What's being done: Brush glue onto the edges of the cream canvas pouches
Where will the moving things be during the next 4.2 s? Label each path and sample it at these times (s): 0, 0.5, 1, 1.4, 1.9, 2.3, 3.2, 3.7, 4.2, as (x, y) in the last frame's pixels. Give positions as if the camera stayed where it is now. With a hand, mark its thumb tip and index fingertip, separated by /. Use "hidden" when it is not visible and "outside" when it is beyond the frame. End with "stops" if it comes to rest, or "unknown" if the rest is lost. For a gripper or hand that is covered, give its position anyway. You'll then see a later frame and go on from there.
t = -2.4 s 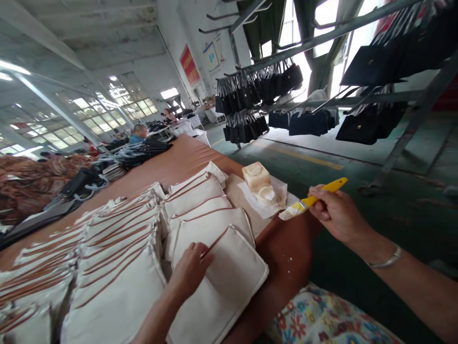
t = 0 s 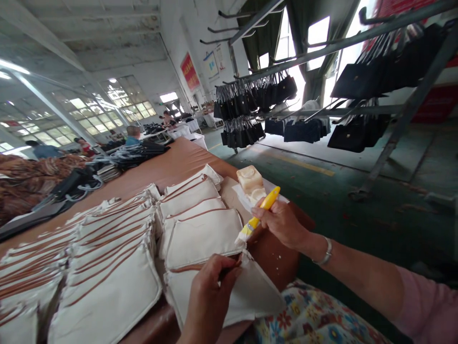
yellow-handled glue brush: (258, 215) (258, 239) (271, 222) (276, 211) (285, 195) (266, 198) (273, 210) (310, 182) (297, 188)
cream canvas pouch with brown trim: (225, 290) (217, 299) outside (132, 278) stops
cream canvas pouch with brown trim: (203, 237) (203, 237) (203, 237) (208, 232) (221, 227) (238, 258) (239, 277) (237, 236) (223, 264)
left hand: (236, 268)/(236, 271) (218, 291)/(217, 297) (110, 281)/(102, 290) (217, 212)/(216, 211) (230, 211)/(227, 214) (241, 231)/(238, 235) (245, 266)/(242, 269) (206, 210)/(203, 209) unknown
right hand: (256, 210)/(260, 216) (255, 224)/(260, 227) (269, 213)/(274, 221) (276, 202)/(280, 211) (286, 187)/(289, 193) (265, 191)/(268, 200) (267, 206)/(272, 213) (306, 174)/(311, 183) (296, 180)/(297, 185)

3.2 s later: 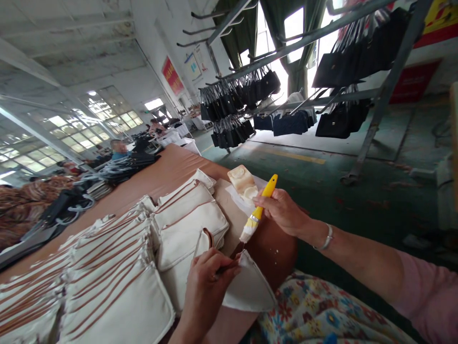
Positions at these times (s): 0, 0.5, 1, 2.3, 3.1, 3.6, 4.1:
yellow-handled glue brush: (258, 210) (288, 179) (282, 184) (244, 203) (257, 215) (269, 224) (264, 218)
cream canvas pouch with brown trim: (235, 279) (225, 241) (217, 269) (241, 267) (219, 287) (188, 339) hidden
left hand: (238, 268)/(236, 271) (189, 221)/(188, 220) unknown
right hand: (251, 207)/(258, 212) (283, 172)/(289, 180) (279, 177)/(282, 182) (241, 192)/(247, 200) (252, 201)/(259, 208) (256, 225)/(263, 230) (260, 208)/(265, 215)

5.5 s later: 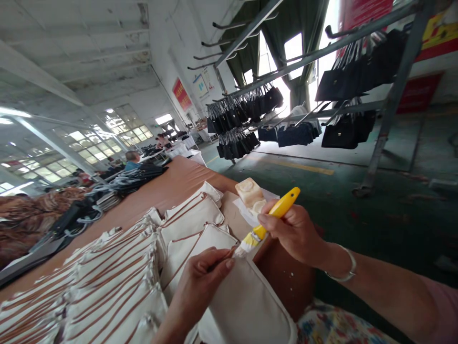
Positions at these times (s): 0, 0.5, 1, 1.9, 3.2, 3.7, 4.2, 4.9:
yellow-handled glue brush: (266, 225) (278, 225) (284, 222) (297, 230) (328, 193) (281, 213) (265, 210) (285, 203)
cream canvas pouch with brown trim: (242, 304) (258, 318) (259, 323) (277, 321) (233, 285) (237, 283) (256, 282) (278, 304)
left hand: (236, 261)/(239, 259) (249, 276)/(249, 282) (255, 296)/(255, 291) (257, 278)/(251, 284) (184, 298)/(190, 280) (231, 234)/(226, 239) (249, 246)/(249, 241) (262, 271)/(266, 269)
right hand: (261, 214)/(263, 220) (270, 226)/(273, 232) (279, 213)/(285, 226) (289, 225)/(292, 235) (326, 185)/(329, 187) (279, 205)/(283, 210) (261, 201)/(264, 209) (281, 195)/(283, 204)

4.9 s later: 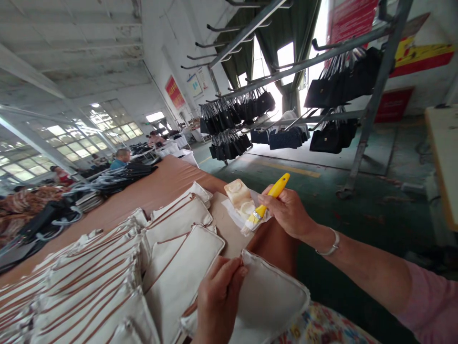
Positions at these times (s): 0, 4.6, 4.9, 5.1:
yellow-handled glue brush: (265, 204) (247, 245) (248, 235) (272, 231)
cream canvas pouch with brown trim: (254, 301) hidden (83, 299) (83, 299)
right hand: (261, 197)/(264, 205) (245, 231)/(251, 234) (247, 221)/(253, 231) (269, 217)/(274, 226)

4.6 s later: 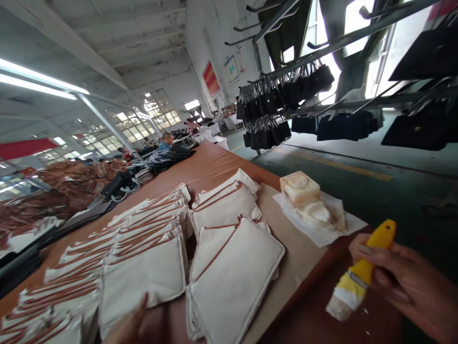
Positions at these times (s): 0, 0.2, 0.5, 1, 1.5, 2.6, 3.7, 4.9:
yellow-handled glue brush: (361, 270) (377, 260) (445, 269) outside outside (434, 258) (341, 251) (396, 286)
cream canvas pouch with brown trim: (235, 279) (235, 279) (239, 273) (253, 278) (263, 298) (265, 306) (276, 326) outside
right hand: (358, 248)/(360, 253) (375, 236)/(381, 254) (441, 242)/(436, 256) outside outside (434, 238)/(432, 246) (337, 241)/(339, 249) (380, 273)/(393, 292)

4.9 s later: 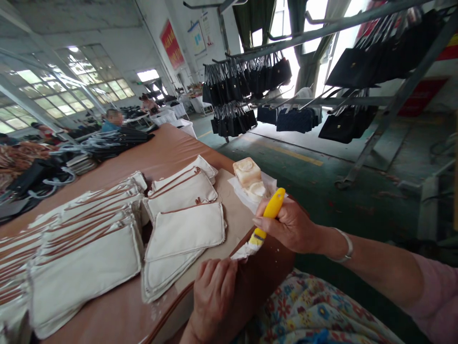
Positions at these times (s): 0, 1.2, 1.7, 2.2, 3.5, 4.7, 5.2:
yellow-handled glue brush: (261, 227) (263, 178) (272, 189) (260, 190) (251, 214) (258, 242) (265, 235)
cream canvas pouch with brown trim: (208, 296) (192, 261) (193, 267) (198, 270) (213, 288) (205, 312) (216, 306)
right hand: (254, 222)/(260, 231) (260, 179)/(260, 181) (271, 194)/(268, 194) (257, 187)/(257, 192) (245, 216)/(248, 221) (253, 238)/(266, 246) (252, 236)/(261, 242)

